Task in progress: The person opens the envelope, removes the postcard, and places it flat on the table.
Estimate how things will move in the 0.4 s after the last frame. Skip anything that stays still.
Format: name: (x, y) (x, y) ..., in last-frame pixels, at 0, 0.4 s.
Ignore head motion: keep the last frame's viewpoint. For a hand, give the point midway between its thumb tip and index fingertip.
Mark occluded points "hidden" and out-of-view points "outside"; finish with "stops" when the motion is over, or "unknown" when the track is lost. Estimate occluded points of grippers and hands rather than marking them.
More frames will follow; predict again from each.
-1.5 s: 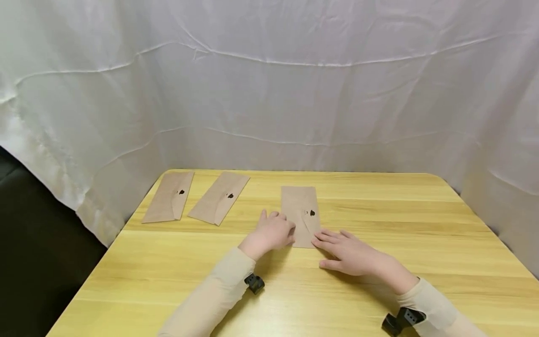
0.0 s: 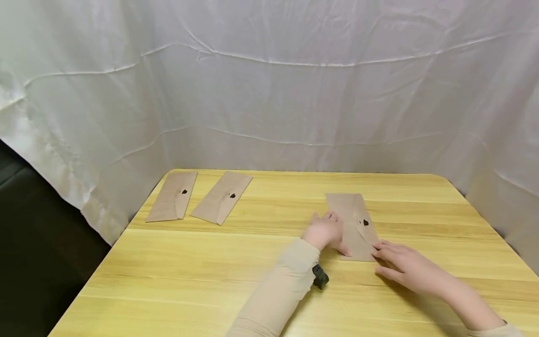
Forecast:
brown paper envelope with heart seal: (352, 225) (372, 230)
left hand: (347, 235) (368, 241)
right hand: (374, 260) (393, 264)

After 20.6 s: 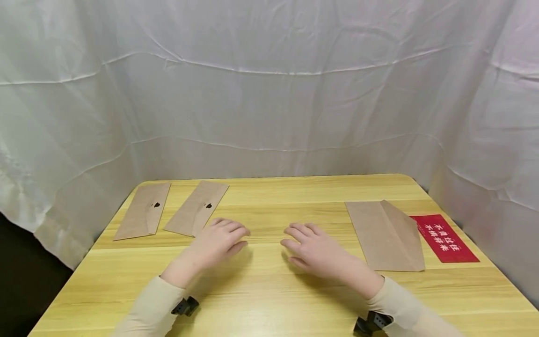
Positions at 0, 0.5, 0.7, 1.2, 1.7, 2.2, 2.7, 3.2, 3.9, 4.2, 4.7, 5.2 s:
brown paper envelope with heart seal: (196, 208) (196, 208) (196, 208) (198, 209) (198, 207) (206, 210) (214, 214) (219, 216) (222, 219) (228, 223) (245, 230) (258, 235)
left hand: (250, 238) (210, 217) (201, 215) (193, 225) (195, 229) (204, 234) (215, 242) (223, 244) (214, 237) (219, 241) (239, 248) (251, 252)
right hand: (287, 251) (266, 252) (259, 249) (244, 255) (229, 249) (223, 250) (225, 252) (229, 252) (233, 257) (243, 261) (265, 271) (280, 278)

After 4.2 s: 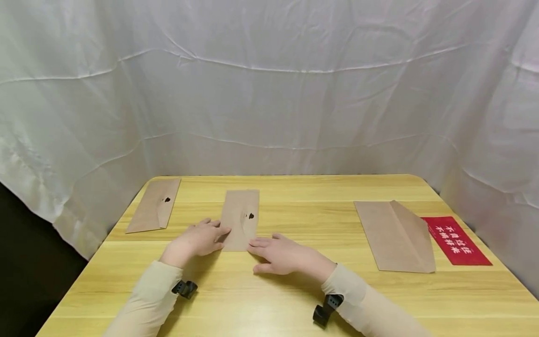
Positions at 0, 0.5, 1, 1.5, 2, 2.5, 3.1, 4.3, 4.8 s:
brown paper envelope with heart seal: (239, 219) (257, 226) (270, 232) (284, 234) (295, 234) stops
left hand: (228, 237) (247, 244) (259, 249) (275, 248) unknown
right hand: (251, 258) (274, 267) (288, 275) (306, 277) (316, 276) (309, 272) (304, 260) (326, 245) (321, 238)

